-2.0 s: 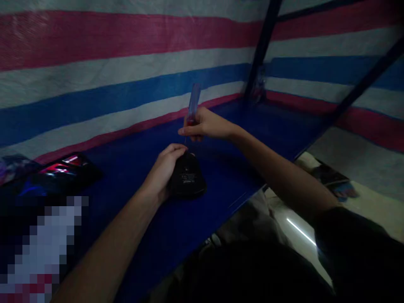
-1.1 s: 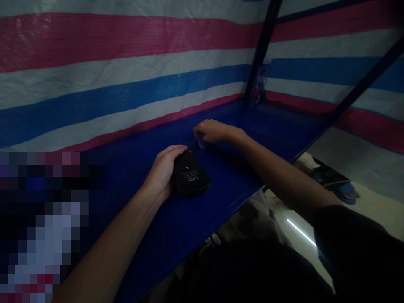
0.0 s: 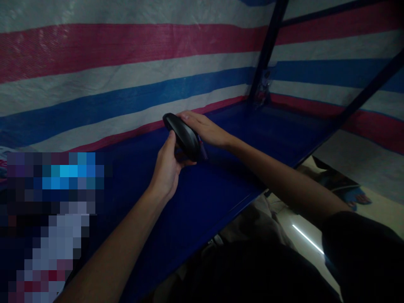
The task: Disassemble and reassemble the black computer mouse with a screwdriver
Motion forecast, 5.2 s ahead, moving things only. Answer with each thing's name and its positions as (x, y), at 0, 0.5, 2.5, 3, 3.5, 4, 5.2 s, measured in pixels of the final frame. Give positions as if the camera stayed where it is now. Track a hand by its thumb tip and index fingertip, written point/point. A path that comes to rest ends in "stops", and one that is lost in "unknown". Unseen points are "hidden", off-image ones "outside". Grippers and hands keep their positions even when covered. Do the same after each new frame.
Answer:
black mouse base: (180, 147) (180, 150) (182, 128) (182, 130) (179, 132) (179, 133) (164, 149)
black mouse top shell: (184, 135) (177, 136) (182, 120) (183, 122) (180, 124) (178, 125) (212, 127)
left hand: (176, 129)/(189, 133) (181, 129)/(182, 128) unknown
right hand: (180, 114)/(170, 121) (179, 149)/(161, 133) (186, 130)/(180, 108) (186, 131)/(181, 109) (183, 136)/(178, 113) (180, 132)/(172, 114) (209, 131)/(211, 121)

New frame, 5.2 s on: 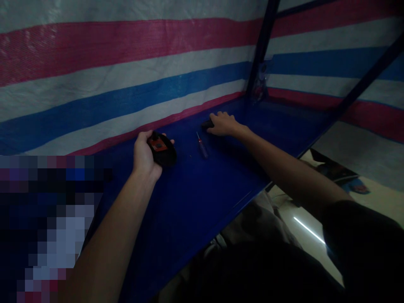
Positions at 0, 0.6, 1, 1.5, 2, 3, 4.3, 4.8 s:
black mouse base: (162, 150) (173, 158) (172, 179) (174, 185) stops
green and orange circuit board: (159, 145) (172, 148) (181, 128) (185, 134) (177, 137) (170, 132) (176, 133) (182, 134)
left hand: (152, 131)/(156, 133) (164, 132)/(175, 135) (174, 142)/(177, 152) (186, 143)/(182, 124) (181, 136)/(177, 135) (175, 126)/(173, 134) (185, 132)/(179, 129) (189, 137)/(179, 121)
right hand: (207, 129)/(208, 119) (172, 143)/(168, 138) (180, 127)/(177, 124) (182, 134)/(177, 125) (179, 139)/(174, 138) (181, 138)/(177, 134) (178, 125)/(178, 129) (178, 125)/(186, 135)

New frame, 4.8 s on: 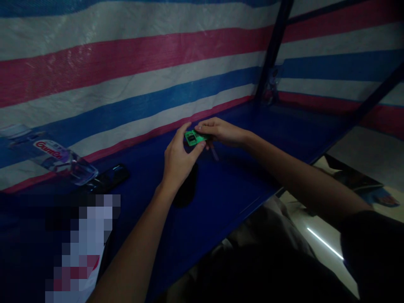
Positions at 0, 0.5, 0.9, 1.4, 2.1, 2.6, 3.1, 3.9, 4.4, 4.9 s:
green and orange circuit board: (195, 137) (192, 136) (191, 134) (197, 129) (191, 137) (200, 144) (195, 139) hidden hidden (189, 173)
left hand: (202, 140)/(192, 125) (187, 127)/(190, 142) (199, 135)/(192, 132) (204, 139)/(194, 125) (201, 136)/(192, 137) (193, 136)/(194, 142) (182, 150)/(182, 138) (181, 159)/(185, 152) (182, 159)/(184, 150) (182, 160)/(187, 154)
right hand: (192, 129)/(198, 137) (191, 130)/(195, 136) (192, 125)/(193, 133) (198, 121)/(195, 120) (195, 119)/(194, 131) (195, 133)/(194, 134) (193, 141)/(189, 138) (189, 174)/(185, 176) (190, 184)/(189, 181) (189, 170)/(182, 166)

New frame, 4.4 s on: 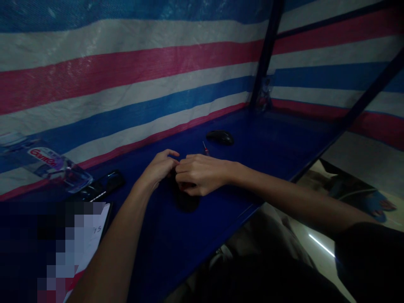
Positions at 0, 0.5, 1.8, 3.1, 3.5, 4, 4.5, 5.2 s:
black mouse base: (186, 193) (186, 190) (185, 189) (184, 210) (189, 166) (183, 164) (187, 169) (186, 161)
black mouse top shell: (220, 137) (220, 137) (216, 135) (187, 199) (189, 154) (183, 153) (188, 157) (184, 149)
left hand: (177, 165)/(180, 156) (177, 166)/(183, 160) (188, 165)/(189, 160) (177, 164)/(180, 163) (174, 138)/(189, 141) (170, 147)/(178, 146) (177, 151)/(182, 150) (172, 153)/(178, 151)
right hand: (185, 190)/(184, 187) (184, 176)/(177, 173) (215, 141)/(216, 131) (191, 216)/(179, 191) (194, 169)/(178, 152) (187, 161)/(177, 147) (183, 162)/(177, 155) (185, 138)/(185, 149)

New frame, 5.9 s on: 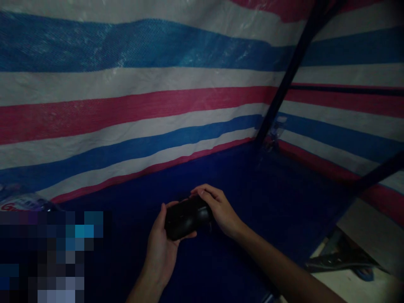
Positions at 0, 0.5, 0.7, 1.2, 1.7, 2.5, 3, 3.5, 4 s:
black mouse base: (187, 231) (185, 230) (186, 228) (187, 228) (186, 221) (183, 222) (183, 220) (185, 220) (191, 217)
black mouse top shell: (187, 217) (185, 216) (187, 214) (187, 214) (186, 209) (183, 210) (183, 209) (185, 207) (190, 204)
left hand: (170, 204)/(176, 202) (165, 201)/(175, 203) (170, 199)/(178, 202) (173, 200)/(181, 202) (170, 198)/(179, 199) (164, 198)/(176, 198) (169, 196)/(178, 198) (168, 196)/(176, 197) (197, 212)/(187, 194)
right hand: (195, 188)/(189, 193) (189, 198)/(184, 200) (190, 196)/(187, 198) (192, 192)/(192, 201) (190, 183)/(189, 196) (187, 192)/(190, 201) (189, 191)/(187, 200) (191, 185)/(188, 194) (195, 183)/(190, 186)

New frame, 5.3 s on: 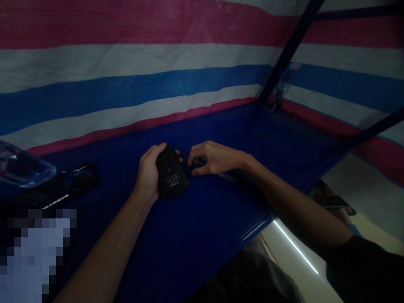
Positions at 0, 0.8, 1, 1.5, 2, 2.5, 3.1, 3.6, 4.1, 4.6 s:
clear-handled screwdriver: (223, 176) (223, 176) (223, 176) (223, 176) (223, 176) (207, 156) (203, 153) (196, 135) (194, 128) (193, 125)
black mouse base: (171, 173) (177, 186) (180, 189) (181, 188) (181, 187) (183, 185) (183, 184) (183, 186) (186, 179) (184, 180)
left hand: (168, 143)/(171, 148) (178, 149)/(186, 152) (184, 152)/(189, 156) (184, 152)/(188, 155) (183, 149)/(189, 155) (184, 153)/(188, 153) (185, 152)/(186, 153) (183, 149)/(187, 155) (185, 151)/(187, 154) (185, 150)/(186, 148)
right hand: (193, 173)/(189, 169) (187, 156)/(188, 158) (184, 157)/(187, 159) (182, 161)/(183, 156) (189, 151)/(194, 150) (207, 159)/(204, 161) (200, 155)/(196, 155) (187, 144)/(186, 141) (172, 143)/(176, 137) (175, 145)/(186, 146)

